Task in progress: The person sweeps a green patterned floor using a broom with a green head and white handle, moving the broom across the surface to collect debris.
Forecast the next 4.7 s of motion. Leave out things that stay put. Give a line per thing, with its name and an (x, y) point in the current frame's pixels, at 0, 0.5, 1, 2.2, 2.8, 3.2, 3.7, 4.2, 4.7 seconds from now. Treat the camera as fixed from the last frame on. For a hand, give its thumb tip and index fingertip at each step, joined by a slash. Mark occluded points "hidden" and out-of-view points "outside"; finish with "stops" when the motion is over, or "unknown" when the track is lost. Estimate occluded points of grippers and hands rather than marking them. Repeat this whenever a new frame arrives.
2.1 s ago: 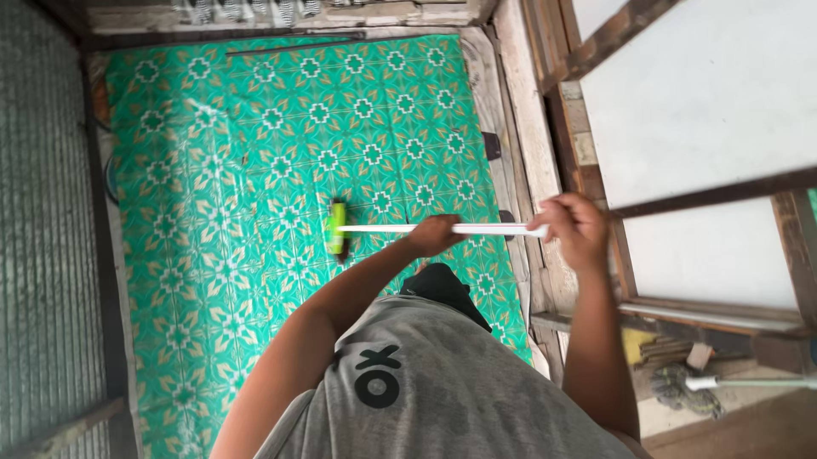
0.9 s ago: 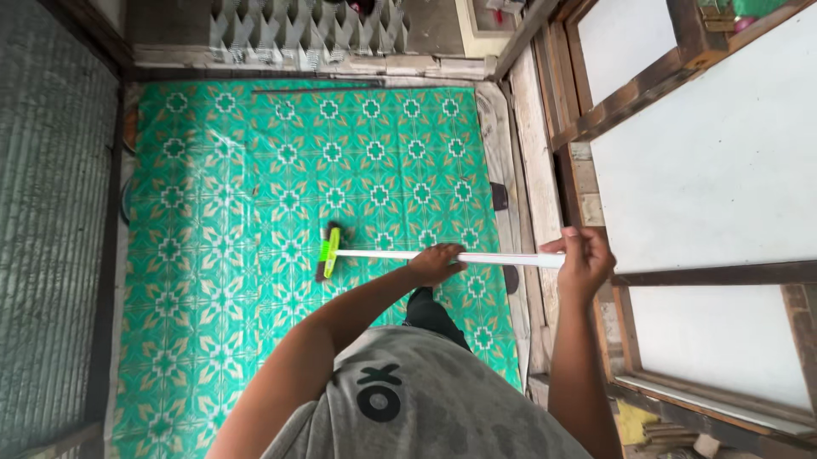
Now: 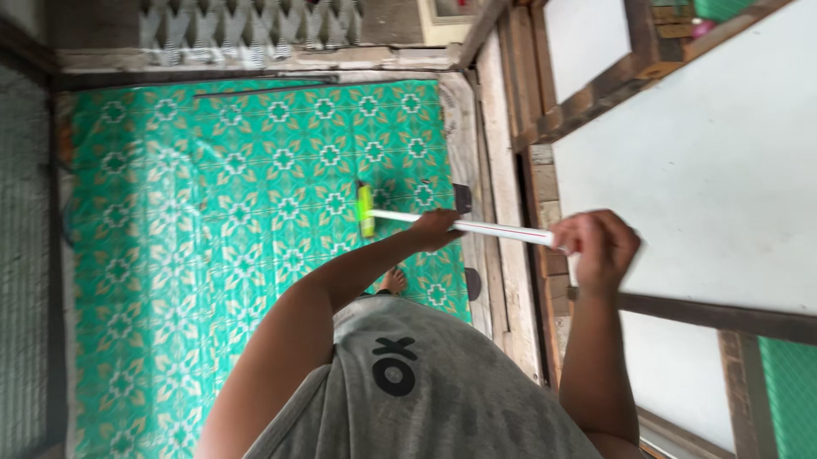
broom with green head and white handle: (453, 224) (460, 236) (305, 238) (401, 233) (431, 197) (422, 172) (193, 161) (318, 104) (466, 108)
left hand: (464, 235)/(458, 223) (472, 247)/(464, 238) (331, 243)/(323, 230) (417, 245)/(412, 238) (450, 211)/(440, 202) (441, 193)/(437, 181) (234, 175)/(222, 165) (350, 133)/(338, 130) (485, 138)/(481, 127)
right hand: (587, 218)/(572, 235) (598, 216)/(583, 239) (406, 226)/(403, 232) (518, 195)/(509, 208) (554, 154)/(543, 177) (495, 140)/(481, 160) (293, 133)/(295, 153) (420, 28)/(412, 54) (522, 53)/(510, 71)

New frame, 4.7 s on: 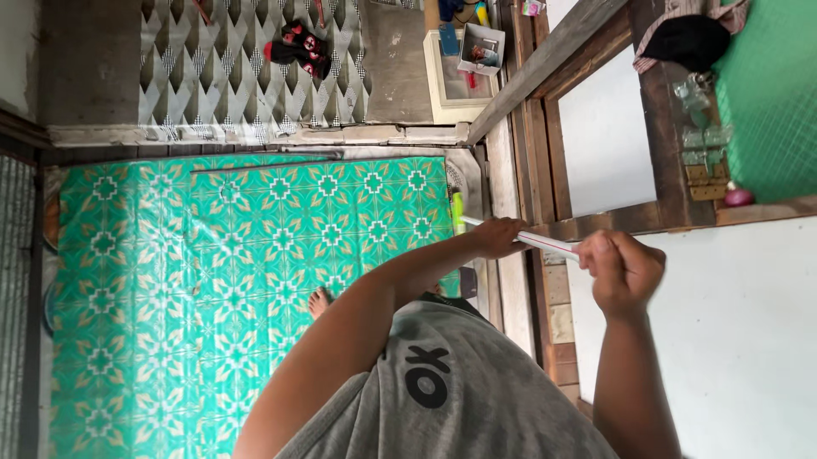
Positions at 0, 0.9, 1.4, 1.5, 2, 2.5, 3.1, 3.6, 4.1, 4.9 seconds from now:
broom with green head and white handle: (517, 236) (276, 210) (472, 205) (508, 214) (441, 225) (319, 258) (497, 236) (328, 239) (228, 306) (274, 353)
left hand: (529, 246)/(522, 230) (307, 215)/(292, 206) (493, 222)/(483, 213) (529, 229)/(519, 218) (462, 236)/(451, 226) (353, 256)/(340, 247) (517, 244)/(510, 232) (358, 239)/(340, 228) (268, 290)/(248, 283) (309, 307)/(284, 306)
right hand: (605, 238)/(588, 248) (365, 185)/(362, 199) (628, 166)/(610, 197) (653, 190)/(634, 213) (564, 192)/(559, 216) (430, 219)/(431, 240) (593, 254)/(582, 273) (422, 229)/(417, 235) (270, 307)/(289, 304) (333, 355)/(347, 362)

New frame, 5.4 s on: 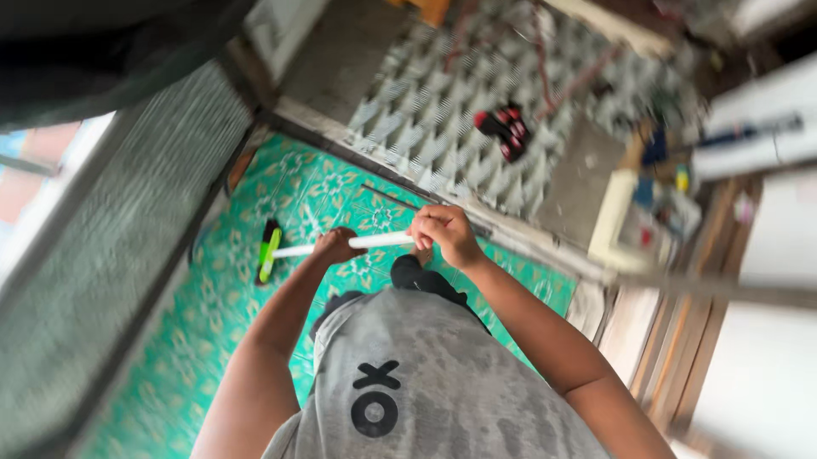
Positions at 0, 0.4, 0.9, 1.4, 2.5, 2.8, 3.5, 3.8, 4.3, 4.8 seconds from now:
broom with green head and white handle: (345, 244) (440, 243) (406, 278) (324, 272) (175, 313) (236, 396) outside outside outside outside
left hand: (368, 255)/(358, 245) (445, 264)/(441, 258) (413, 299)/(407, 294) (342, 284)/(335, 277) (222, 318)/(218, 303) (278, 395)/(278, 380) outside outside outside outside
right hand: (422, 222)/(420, 238) (553, 269)/(541, 296) (462, 333)/(447, 351) (423, 315)/(408, 331) (259, 353)/(254, 373) outside outside outside outside outside

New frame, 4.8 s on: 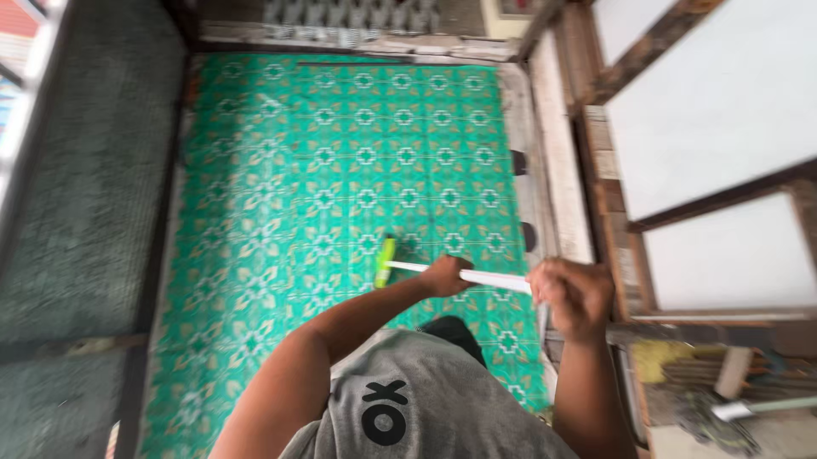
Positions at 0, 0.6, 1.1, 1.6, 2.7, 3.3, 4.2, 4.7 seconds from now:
broom with green head and white handle: (460, 274) (557, 367) (432, 346) (253, 342) outside outside outside outside
left hand: (477, 286)/(469, 281) (567, 367)/(561, 359) (455, 346)/(448, 340) (281, 329)/(276, 324) outside/(568, 451) (419, 450)/(415, 438) outside outside
right hand: (549, 275)/(539, 288) (725, 409)/(716, 437) (542, 320)/(532, 334) (306, 348)/(311, 352) outside outside outside outside

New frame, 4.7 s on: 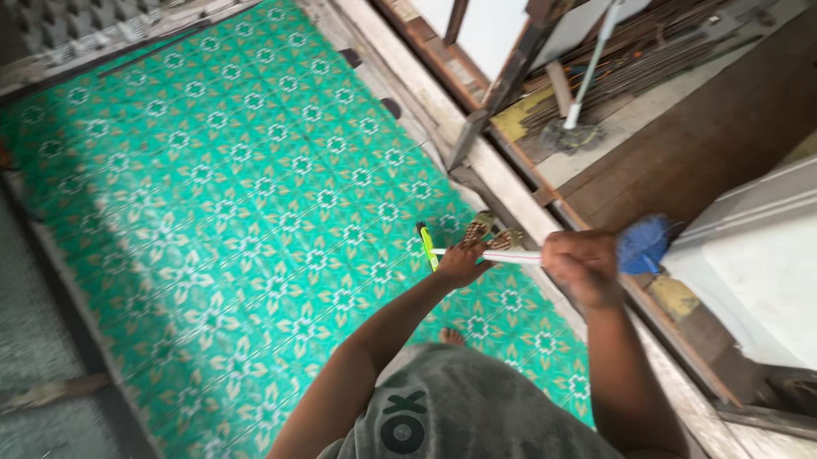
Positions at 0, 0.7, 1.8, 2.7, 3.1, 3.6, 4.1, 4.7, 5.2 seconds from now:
broom with green head and white handle: (483, 255) (467, 248) (198, 403) (490, 314) (512, 324) (398, 352) (270, 383) (177, 426) (171, 411)
left hand: (494, 266)/(487, 246) (470, 255)/(458, 249) (233, 375)/(220, 378) (511, 303)/(497, 296) (523, 315)/(514, 308) (414, 333)/(407, 328) (304, 361)/(292, 356) (217, 396)/(201, 392) (205, 389)/(199, 384)
right hand: (556, 257)/(562, 273) (575, 185)/(582, 216) (217, 353)/(229, 361) (574, 336)/(571, 343) (605, 323)/(601, 335) (454, 362)/(453, 362) (315, 371)/(312, 372) (216, 408)/(215, 399) (197, 377)/(200, 375)

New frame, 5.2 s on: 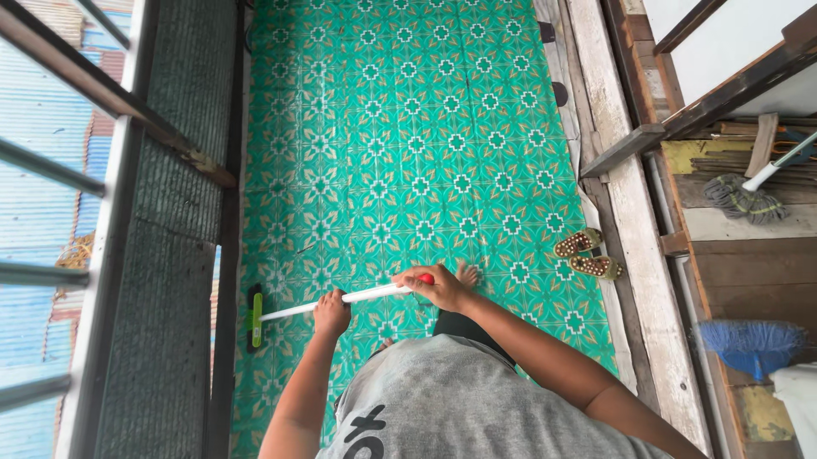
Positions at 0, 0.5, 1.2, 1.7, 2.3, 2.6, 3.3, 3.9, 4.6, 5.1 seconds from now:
broom with green head and white handle: (338, 300) (497, 234) (600, 196) (536, 143) (418, 119) (415, 120) (562, 86) (633, 75) (555, 45) (464, 34)
left hand: (350, 299)/(345, 292) (498, 244)/(494, 236) (591, 212)/(585, 203) (529, 165)/(522, 158) (420, 144)/(416, 139) (420, 144)/(414, 140) (561, 120)/(554, 115) (619, 115)/(612, 107) (553, 84)/(546, 79) (472, 64)/(465, 58)
right hand: (405, 281)/(396, 282) (638, 195)/(607, 201) (721, 183)/(710, 197) (624, 92)/(620, 108) (477, 68)/(475, 82) (476, 63)/(473, 77) outside/(691, 18) (785, 4)/(745, 40) outside outside

